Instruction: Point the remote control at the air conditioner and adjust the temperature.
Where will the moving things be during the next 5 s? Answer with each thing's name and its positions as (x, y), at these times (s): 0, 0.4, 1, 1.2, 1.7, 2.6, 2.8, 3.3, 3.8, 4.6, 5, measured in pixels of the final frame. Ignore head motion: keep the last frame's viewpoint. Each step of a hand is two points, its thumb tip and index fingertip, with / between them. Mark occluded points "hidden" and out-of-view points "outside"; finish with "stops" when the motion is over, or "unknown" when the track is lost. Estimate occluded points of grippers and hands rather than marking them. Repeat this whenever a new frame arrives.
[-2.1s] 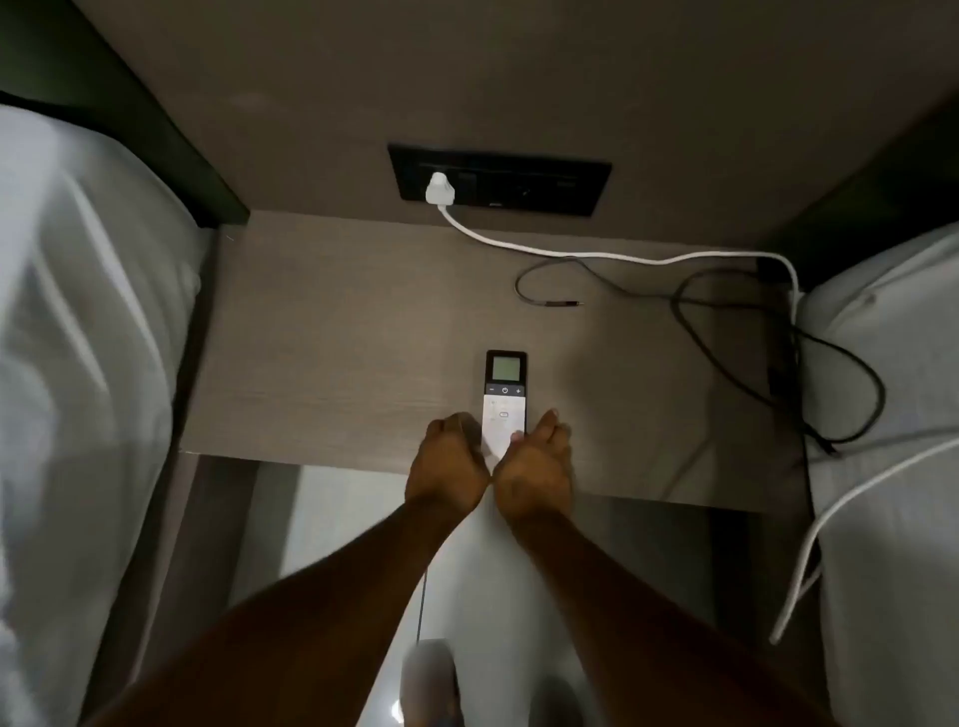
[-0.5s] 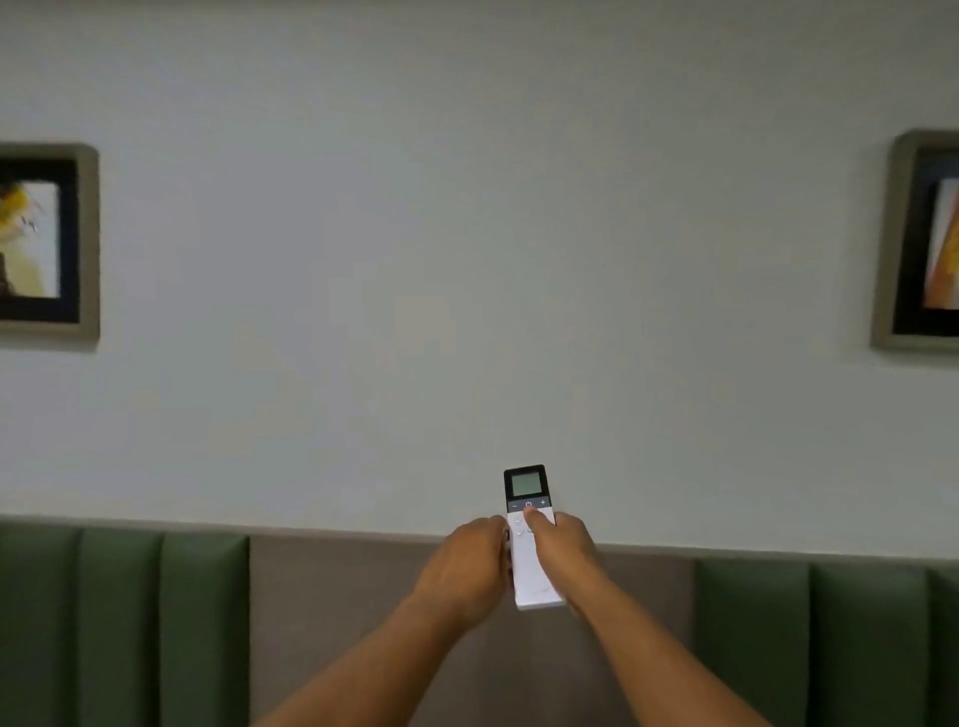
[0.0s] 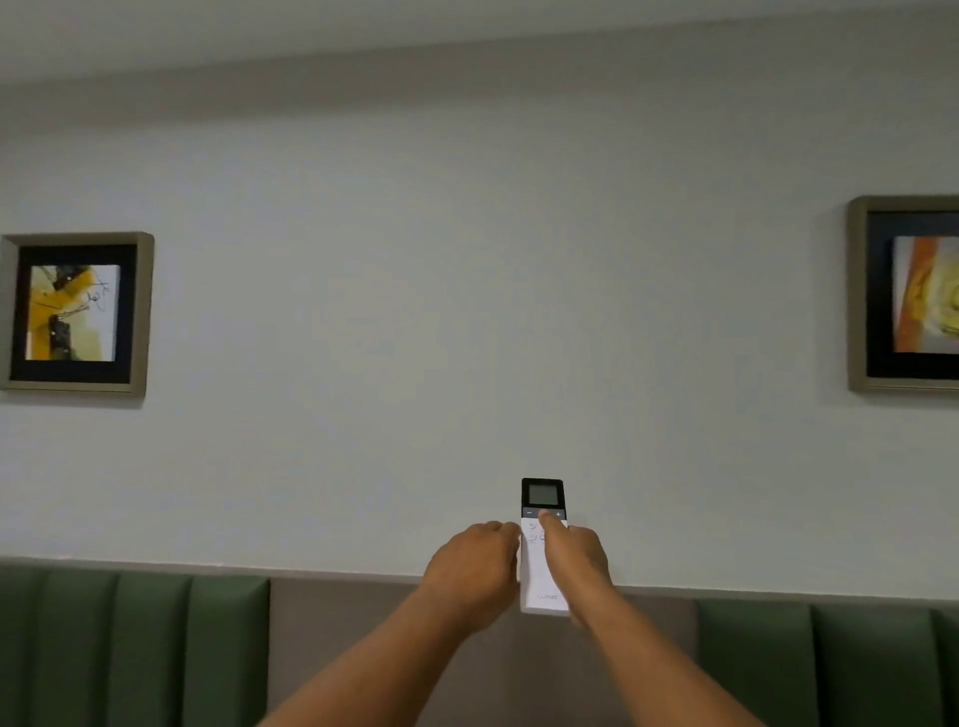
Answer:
white and black remote control: (545, 546) (401, 511) hidden hidden hidden hidden hidden hidden hidden hidden hidden
left hand: (504, 543)/(513, 532) (271, 476)/(266, 432) unknown
right hand: (540, 516)/(530, 543) (403, 489)/(395, 515) unknown

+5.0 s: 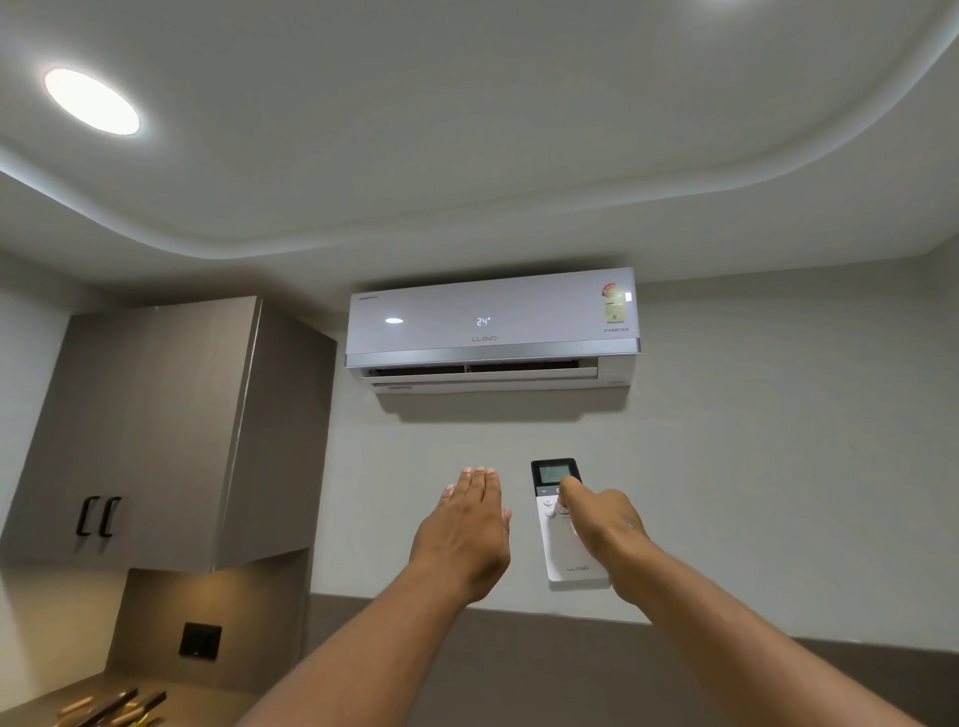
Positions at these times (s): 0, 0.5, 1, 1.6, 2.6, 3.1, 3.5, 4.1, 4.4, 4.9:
white and black remote control: (566, 522) (571, 520) (574, 514) (571, 516) (560, 515) (561, 517) (553, 518) (547, 524) (539, 526) (665, 545)
left hand: (504, 504)/(491, 463) (507, 502)/(494, 461) (506, 495)/(493, 454) (517, 491)/(502, 450) (503, 488)/(491, 447) (497, 494)/(485, 451) (494, 495)/(481, 453) (485, 494)/(471, 452) (471, 490)/(459, 449) (598, 515)/(581, 474)
right hand: (569, 493)/(562, 520) (574, 490)/(566, 517) (575, 487)/(569, 512) (572, 486)/(564, 511) (563, 484)/(555, 511) (563, 486)/(555, 513) (557, 491)/(550, 517) (549, 497)/(541, 522) (542, 498)/(535, 524) (668, 517)/(662, 547)

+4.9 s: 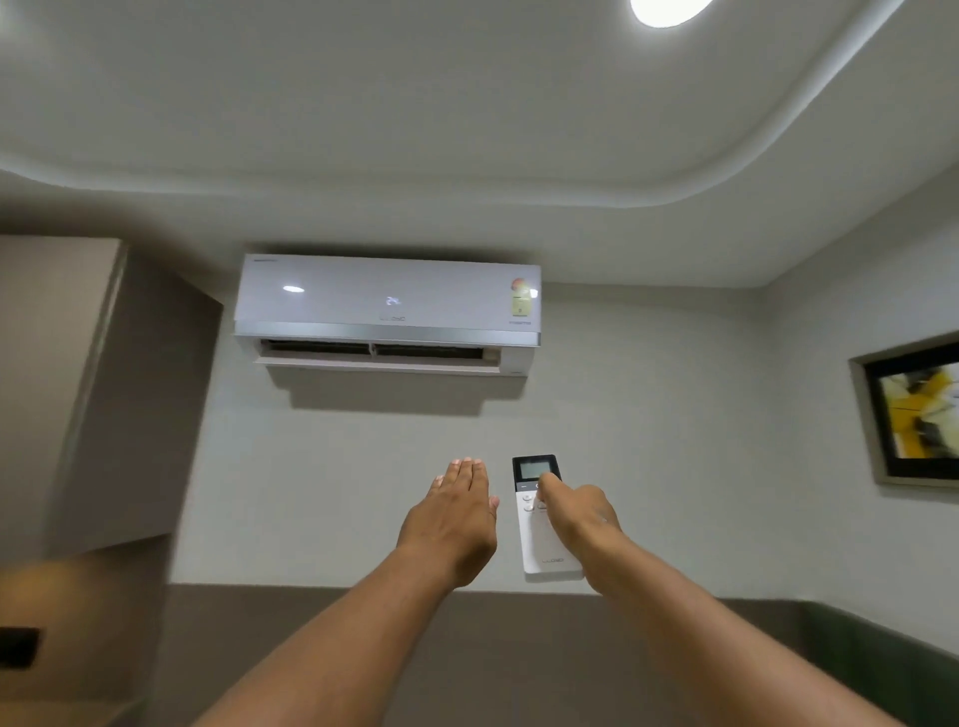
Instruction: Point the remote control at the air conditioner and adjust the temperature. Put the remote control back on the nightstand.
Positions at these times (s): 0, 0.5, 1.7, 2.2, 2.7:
white and black remote control: (544, 516) outside hidden hidden hidden
left hand: (489, 490)/(477, 452) outside unknown
right hand: (549, 491)/(542, 517) outside unknown

